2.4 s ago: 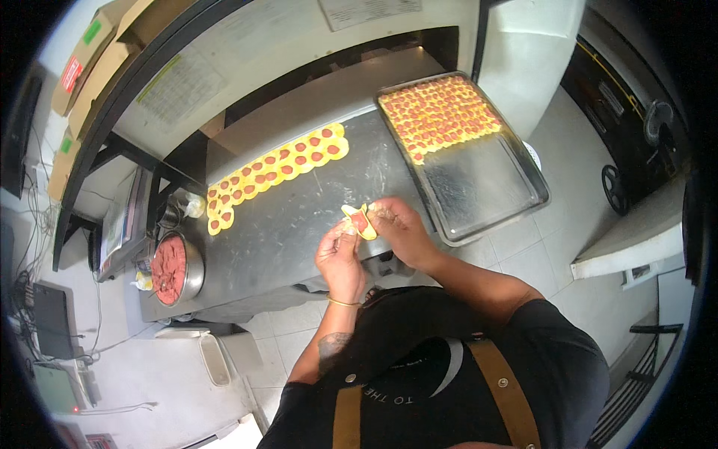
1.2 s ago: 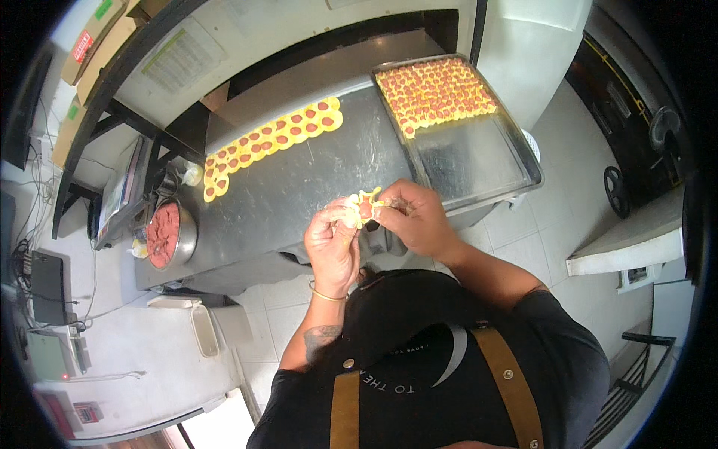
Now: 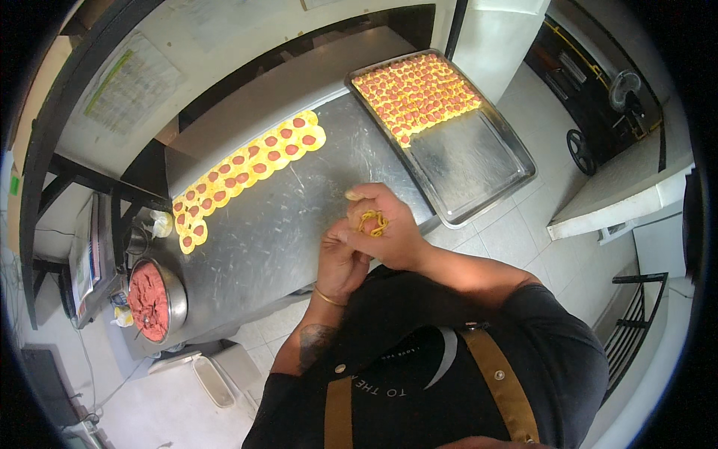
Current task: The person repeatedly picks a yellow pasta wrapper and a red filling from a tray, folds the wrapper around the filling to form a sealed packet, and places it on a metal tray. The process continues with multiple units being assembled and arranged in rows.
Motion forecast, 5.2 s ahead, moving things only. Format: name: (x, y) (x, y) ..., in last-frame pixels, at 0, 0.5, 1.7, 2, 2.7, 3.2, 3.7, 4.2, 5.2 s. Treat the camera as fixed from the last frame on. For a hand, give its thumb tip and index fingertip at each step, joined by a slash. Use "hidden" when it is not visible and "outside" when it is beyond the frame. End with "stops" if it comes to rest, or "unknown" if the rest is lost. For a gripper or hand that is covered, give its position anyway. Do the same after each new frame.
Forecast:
yellow wrapper with red filling: (372, 223) (413, 196) (411, 143) (409, 142) stops
yellow wrapper with red filling: (309, 140) (309, 140) (309, 140) (309, 140) (309, 140) (313, 190) (329, 181) (357, 157) (269, 200)
left hand: (356, 229)/(365, 219) (405, 213)/(406, 201) (395, 144)/(385, 116) (397, 142)/(385, 113) (321, 229)/(316, 224) (325, 199)/(331, 191) (315, 190)/(317, 177) (341, 176)/(336, 168) (278, 208)/(278, 203)
right hand: (344, 236)/(352, 196) (396, 212)/(393, 183) (409, 151)/(412, 144) (411, 150)/(411, 143) (334, 145)/(329, 143) (331, 194)/(325, 185) (352, 186)/(344, 180) (359, 156)/(350, 153) (305, 195)/(298, 184)

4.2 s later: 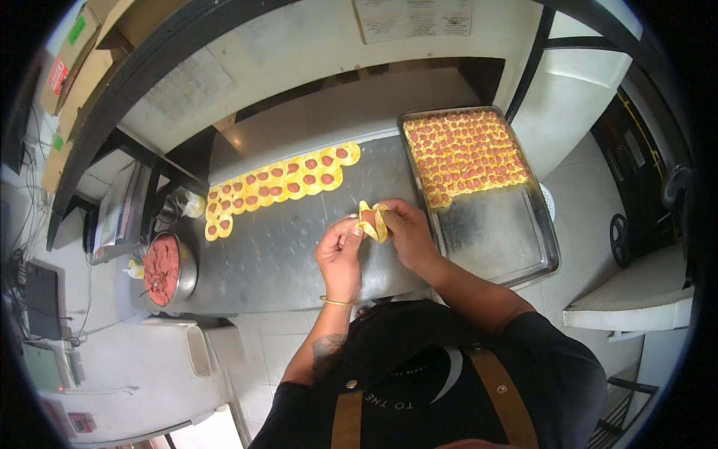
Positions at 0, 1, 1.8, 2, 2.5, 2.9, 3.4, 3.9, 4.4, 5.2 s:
yellow wrapper with red filling: (371, 221) (272, 250) (259, 248) (274, 255) (353, 236) (422, 246) (473, 243) (461, 201) (456, 202) hidden
left hand: (356, 230)/(354, 221) (283, 251)/(284, 246) (274, 250)/(270, 244) (286, 249)/(288, 240) (342, 245)/(352, 234) (409, 256)/(418, 247) (429, 223)/(452, 234) (418, 207)/(420, 204) (321, 285)/(326, 279) (232, 272)/(238, 269)
right hand: (379, 215)/(372, 208) (307, 249)/(304, 236) (290, 258)/(291, 237) (279, 258)/(286, 210) (330, 244)/(345, 220) (403, 252)/(417, 234) (454, 255)/(464, 233) (456, 210)/(462, 204) (455, 211)/(459, 202) (239, 235)/(241, 232)

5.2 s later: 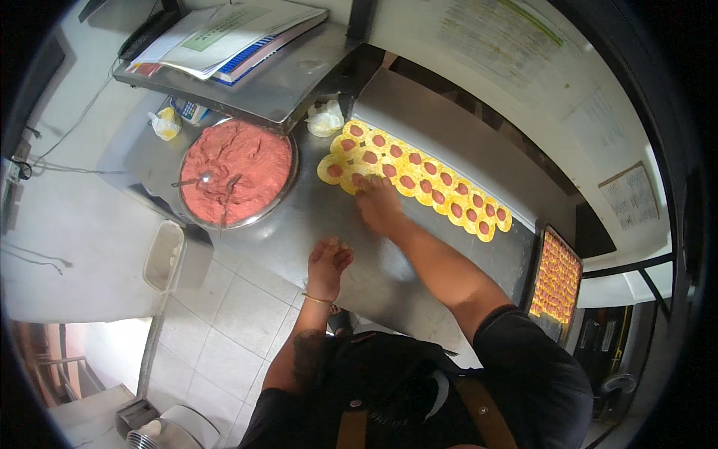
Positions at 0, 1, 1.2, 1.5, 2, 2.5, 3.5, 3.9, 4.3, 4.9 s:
yellow wrapper with red filling: (358, 181) (475, 292) (507, 314) (530, 339) (494, 401) (437, 445) (469, 425) (497, 403) (533, 374) (545, 345)
left hand: (333, 240)/(337, 238) (461, 284)/(467, 272) (491, 306)/(498, 299) (508, 338)/(510, 335) (476, 399)/(481, 391) (419, 437)/(423, 433) (447, 411)/(461, 398) (479, 391)/(488, 382) (514, 371)/(521, 366) (533, 324)/(531, 328)
right hand: (363, 203)/(362, 198) (475, 298)/(472, 286) (502, 312)/(499, 299) (526, 333)/(524, 323) (489, 387)/(487, 377) (437, 432)/(443, 426) (442, 426)/(478, 395) (479, 403)/(500, 383) (518, 373)/(529, 359) (535, 351)/(544, 339)

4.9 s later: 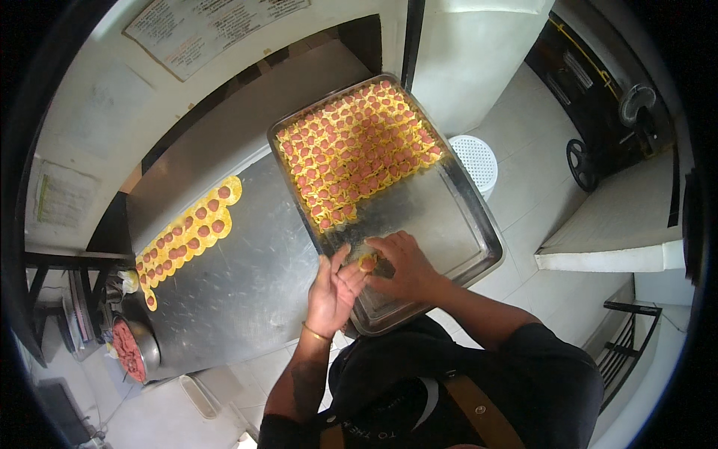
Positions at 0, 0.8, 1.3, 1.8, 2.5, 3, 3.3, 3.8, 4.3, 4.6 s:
yellow wrapper with red filling: (368, 263) (365, 209) hidden hidden hidden hidden (360, 208) stops
yellow wrapper with red filling: (150, 301) (150, 301) (150, 301) (150, 301) (166, 324) (183, 358) (211, 366) (274, 399) outside outside
left hand: (321, 257)/(351, 246) (363, 224)/(367, 217) (267, 304)/(272, 292) (193, 347)/(194, 340) (194, 334)/(194, 326) (186, 354)/(185, 343) (209, 357)/(208, 346) (264, 394)/(263, 388) outside outside
right hand: (370, 275)/(371, 249) (369, 216)/(370, 205) (382, 210)/(384, 203) (201, 306)/(193, 304) (186, 319)/(179, 315) (204, 345)/(199, 337) (227, 351)/(222, 341) (290, 387)/(280, 375) outside outside

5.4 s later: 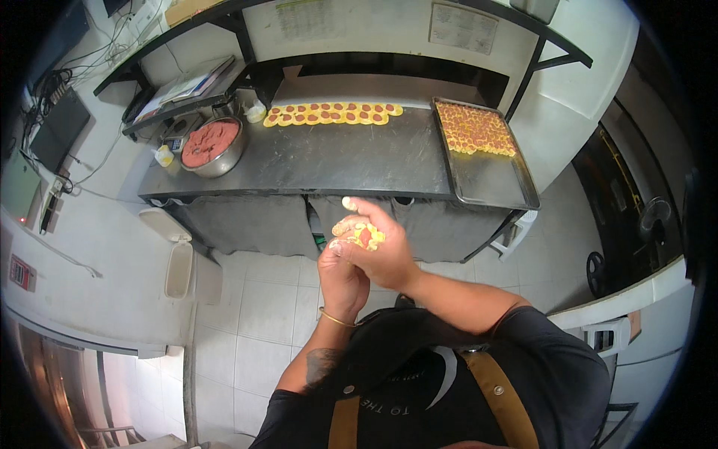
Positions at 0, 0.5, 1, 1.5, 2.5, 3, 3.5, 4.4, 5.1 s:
yellow wrapper with red filling: (366, 236) (410, 205) (463, 156) (477, 142) (484, 147) (490, 147) (479, 149) hidden hidden
yellow wrapper with red filling: (378, 117) (378, 117) (378, 117) (378, 117) (378, 117) (378, 117) (378, 117) (378, 117) (378, 148)
left hand: (352, 242)/(358, 234) (389, 224)/(393, 212) (440, 184)/(439, 177) (450, 169)/(453, 165) (451, 147)/(466, 161) (463, 148)/(471, 160) (465, 164)/(465, 168) (375, 156)/(382, 159) (376, 156)/(382, 154)
right hand: (339, 252)/(346, 204) (382, 223)/(385, 199) (436, 178)/(439, 162) (452, 157)/(455, 147) (463, 164)/(467, 157) (481, 169)/(482, 162) (472, 166)/(475, 164) (399, 130)/(391, 125) (382, 161)/(384, 155)

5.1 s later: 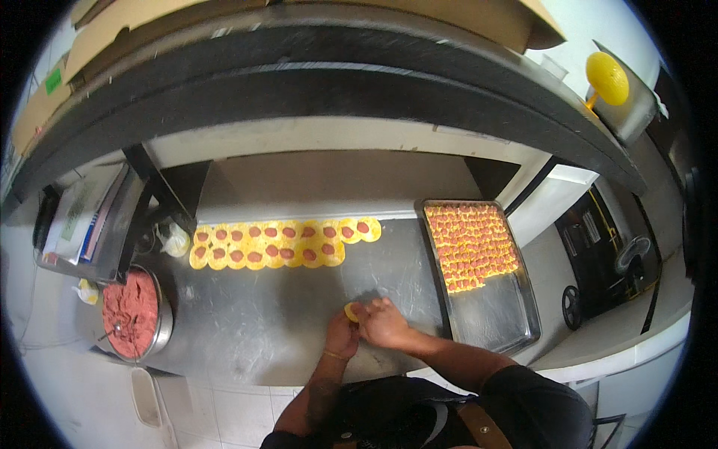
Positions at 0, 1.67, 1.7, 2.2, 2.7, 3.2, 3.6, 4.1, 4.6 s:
yellow wrapper with red filling: (355, 311) (483, 317) (484, 321) (487, 324) (488, 333) (471, 374) (427, 432) (437, 439) (493, 383)
left hand: (351, 313)/(359, 306) (473, 323)/(475, 315) (474, 326)/(476, 319) (473, 335)/(474, 328) (476, 345)/(473, 340) (458, 376)/(461, 364) (415, 435)/(419, 424) (420, 437)/(426, 428) (461, 384)/(475, 366)
right hand: (362, 328)/(362, 315) (485, 317)/(481, 310) (485, 318)/(480, 314) (489, 334)/(486, 320) (487, 348)/(495, 331) (452, 390)/(466, 353) (407, 448)/(410, 418) outside/(425, 425) (471, 390)/(483, 372)

